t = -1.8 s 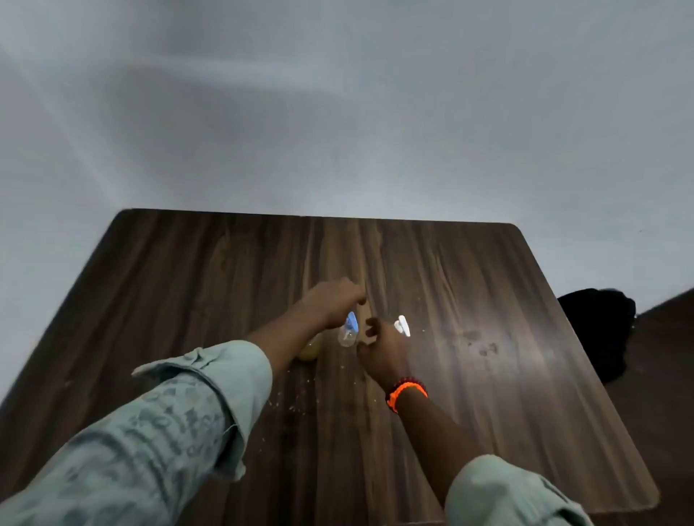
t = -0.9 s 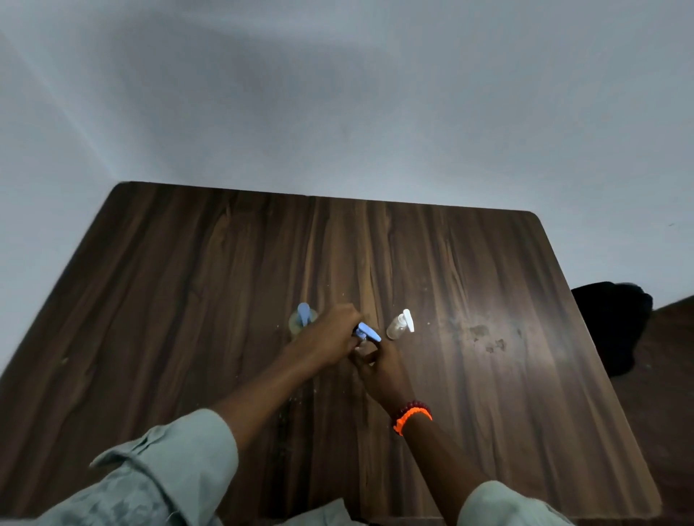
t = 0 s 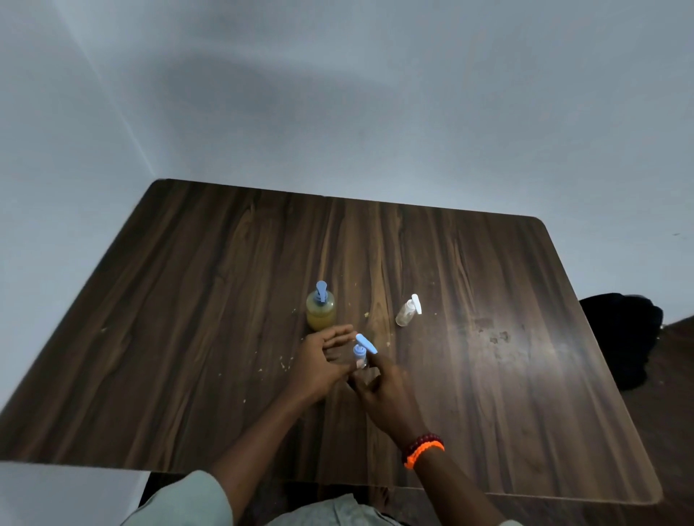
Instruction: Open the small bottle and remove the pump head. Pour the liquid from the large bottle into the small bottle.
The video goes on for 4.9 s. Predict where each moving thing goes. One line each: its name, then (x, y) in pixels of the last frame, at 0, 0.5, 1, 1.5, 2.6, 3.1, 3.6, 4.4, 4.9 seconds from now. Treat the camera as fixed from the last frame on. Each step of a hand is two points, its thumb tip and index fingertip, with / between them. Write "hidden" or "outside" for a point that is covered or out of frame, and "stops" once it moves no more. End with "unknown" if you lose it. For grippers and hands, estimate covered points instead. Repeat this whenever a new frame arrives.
small clear bottle: (364, 371) (372, 371) (368, 386) (399, 405) (298, 364) (286, 341) (313, 346) (329, 383) (335, 392)
blue pump head with tube: (361, 349) (374, 347) (352, 314) (349, 347) (340, 354) stops
large green pump bottle: (321, 310) (321, 310) (321, 310) (321, 310) (321, 310) (317, 308) (352, 380) hidden hidden
left hand: (360, 365)/(352, 331) (368, 365)/(357, 333) (361, 319)/(351, 304) (358, 350)/(349, 342) (309, 378)/(302, 354) (299, 354)/(290, 331) (332, 362)/(323, 331) (345, 403)/(335, 365) (349, 412)/(342, 372)
right hand: (352, 370)/(358, 345) (358, 369)/(363, 348) (355, 391)/(362, 375) (387, 411)/(398, 395) (334, 341)/(349, 301) (304, 322)/(316, 294) (328, 362)/(369, 307) unknown

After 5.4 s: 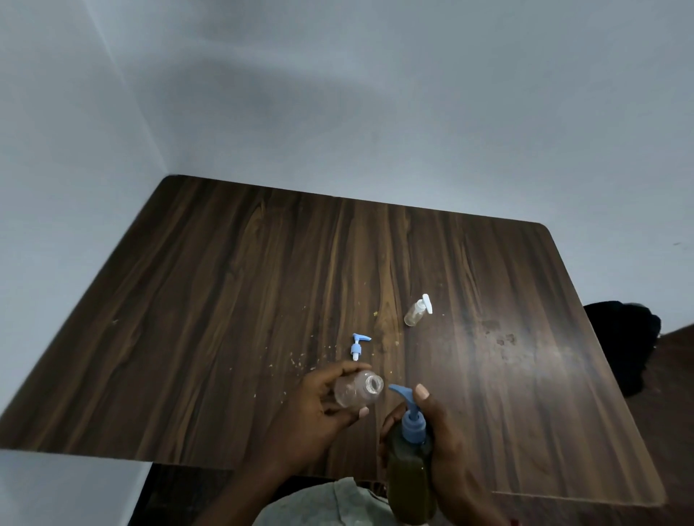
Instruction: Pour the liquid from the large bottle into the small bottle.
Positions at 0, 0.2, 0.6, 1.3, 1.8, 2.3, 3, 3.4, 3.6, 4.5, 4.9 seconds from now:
small clear bottle: (356, 388) (354, 386) (350, 377) (344, 337) (340, 340) (345, 353) (341, 373) (340, 373) (339, 365) (341, 373) (342, 376)
large green pump bottle: (411, 464) (398, 459) (391, 445) (380, 400) (381, 407) (380, 426) (377, 439) (377, 441) (377, 439) (375, 447) (373, 451)
left hand: (366, 409)/(368, 366) (366, 400)/(367, 361) (360, 387)/(364, 351) (355, 348)/(358, 313) (352, 357)/(353, 318) (358, 373)/(360, 336) (357, 390)/(363, 352) (356, 388)/(362, 353) (353, 384)/(358, 349) (356, 391)/(361, 355) (354, 393)/(360, 357)
right hand: (424, 367)/(384, 403) (408, 398)/(383, 401) (391, 379)/(380, 389) (381, 322)/(360, 345) (378, 323)/(359, 350) (372, 342)/(354, 368) (370, 357)/(360, 380) (372, 362)/(367, 379) (374, 355)/(352, 387) (373, 362)/(353, 397) (371, 356)/(352, 388)

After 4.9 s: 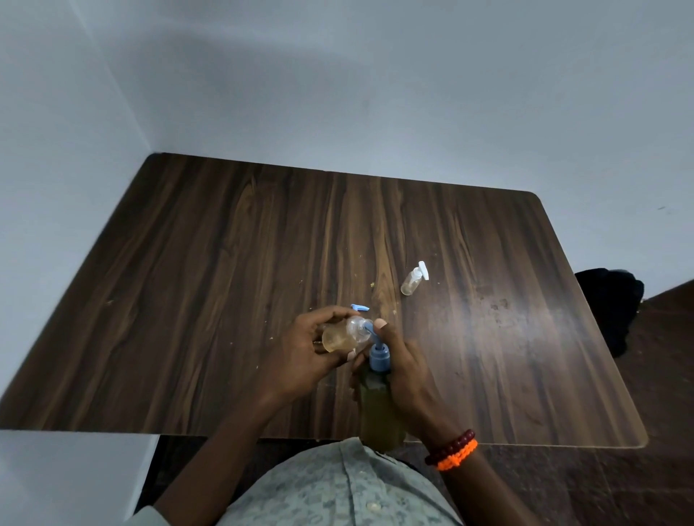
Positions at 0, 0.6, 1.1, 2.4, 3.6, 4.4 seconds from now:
large green pump bottle: (380, 400) (380, 407) (378, 407) (385, 415) (388, 410) (392, 403)
right hand: (375, 311)/(356, 345) (372, 319)/(351, 341) (381, 316)/(352, 342) (378, 326)/(357, 355) (384, 335)/(371, 359) (388, 316)/(371, 360)

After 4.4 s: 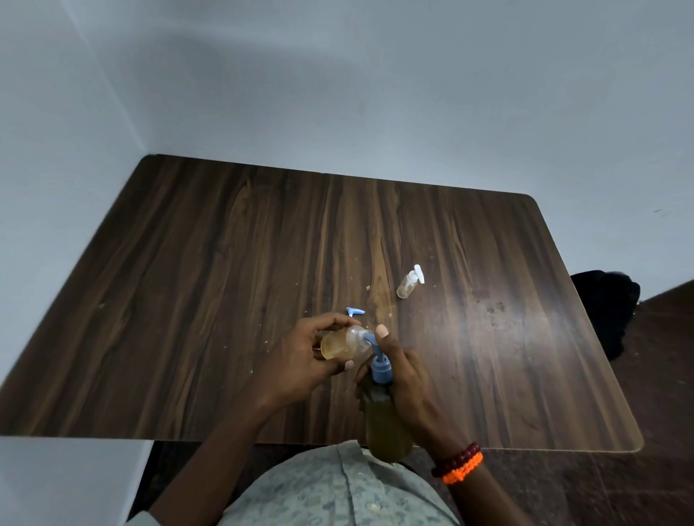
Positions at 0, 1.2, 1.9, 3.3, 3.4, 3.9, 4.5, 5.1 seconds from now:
small clear bottle: (344, 344) (343, 354) (342, 350) (346, 357) (344, 361) (354, 382) (357, 361) (357, 364)
large green pump bottle: (384, 412) (382, 423) (380, 422) (386, 432) (385, 435) (389, 439) (409, 444) (401, 440)
left hand: (353, 363)/(356, 327) (353, 373)/(357, 336) (350, 370)/(355, 335) (353, 376)/(359, 342) (352, 380)/(360, 349) (363, 406)/(371, 368) (366, 384)/(370, 339) (367, 389)/(371, 342)
right hand: (381, 324)/(363, 367) (379, 345)/(367, 365) (377, 336)/(356, 373) (368, 349)/(355, 377) (355, 389)/(353, 380) (355, 468)/(375, 389) (377, 427)/(404, 347) (358, 443)/(398, 362)

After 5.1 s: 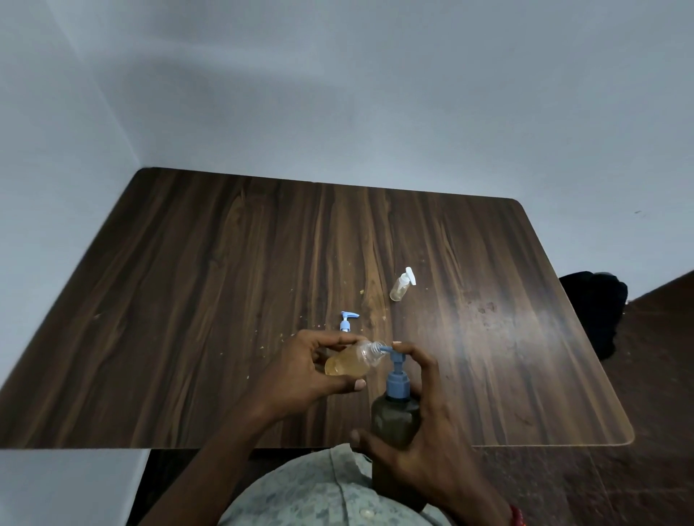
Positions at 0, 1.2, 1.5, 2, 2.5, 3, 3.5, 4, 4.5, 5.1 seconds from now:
small clear bottle: (351, 361) (355, 368) (353, 363) (354, 363) (352, 358) (340, 332) (334, 324) stops
large green pump bottle: (396, 432) (402, 427) (400, 424) (401, 420) (400, 416) (384, 387) (381, 374) (376, 369) (375, 369) (376, 375)
left hand: (362, 384)/(365, 339) (365, 393)/(368, 345) (363, 388)/(367, 342) (364, 388)/(367, 343) (363, 381)/(365, 337) (349, 355)/(351, 313) (346, 346)/(347, 305) stops
right hand: (354, 436)/(391, 357) (368, 418)/(393, 354) (365, 418)/(389, 352) (369, 413)/(388, 360) (364, 411)/(384, 351) (348, 378)/(372, 317) (345, 363)/(366, 306) (342, 360)/(361, 307) (339, 357)/(361, 302) (336, 367)/(361, 300)

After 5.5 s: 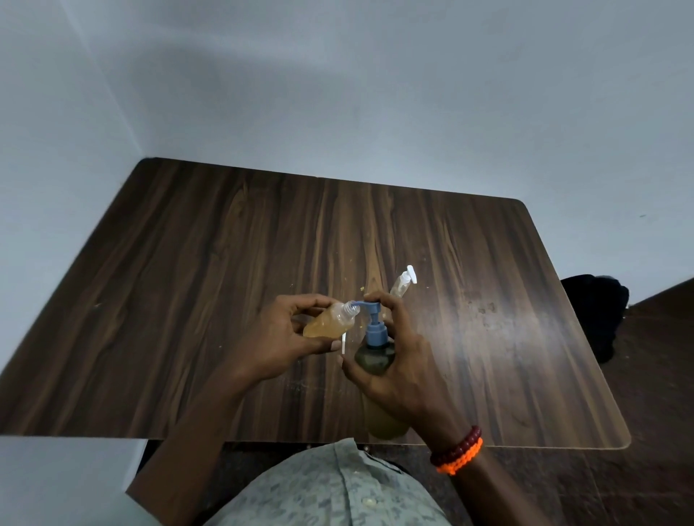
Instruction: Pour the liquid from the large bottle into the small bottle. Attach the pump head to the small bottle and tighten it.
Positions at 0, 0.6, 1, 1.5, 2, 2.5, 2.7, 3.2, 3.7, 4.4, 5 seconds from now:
small clear bottle: (331, 321) (332, 321) (333, 322) (332, 322) (330, 318) (289, 308) (276, 310) (272, 327) (282, 343) (308, 326) (318, 322)
blue pump head with tube: (344, 342) (344, 342) (344, 342) (344, 342) (344, 342) (344, 342) (344, 342) (344, 342) (344, 342) (344, 327) (360, 277)
large green pump bottle: (377, 371) (377, 373) (380, 371) (377, 370) (370, 362) (344, 297) (324, 276) (302, 273) (308, 274) (313, 276) (313, 276)
left hand: (339, 344)/(343, 303) (342, 345)/(344, 305) (343, 346)/(345, 307) (343, 347)/(345, 308) (342, 340)/(343, 302) (303, 329)/(300, 292) (291, 331)/(287, 294) (287, 344)/(280, 309) (296, 362)/(289, 330) (323, 346)/(315, 316) (335, 340)/(325, 310)
right hand: (338, 359)/(366, 297) (341, 361)/(367, 299) (343, 357)/(368, 297) (342, 356)/(369, 296) (339, 360)/(364, 294) (326, 316)/(333, 272) (313, 296)/(319, 261) (297, 292)/(299, 272) (303, 294)/(302, 280) (343, 309)/(357, 308) (361, 266)/(362, 267)

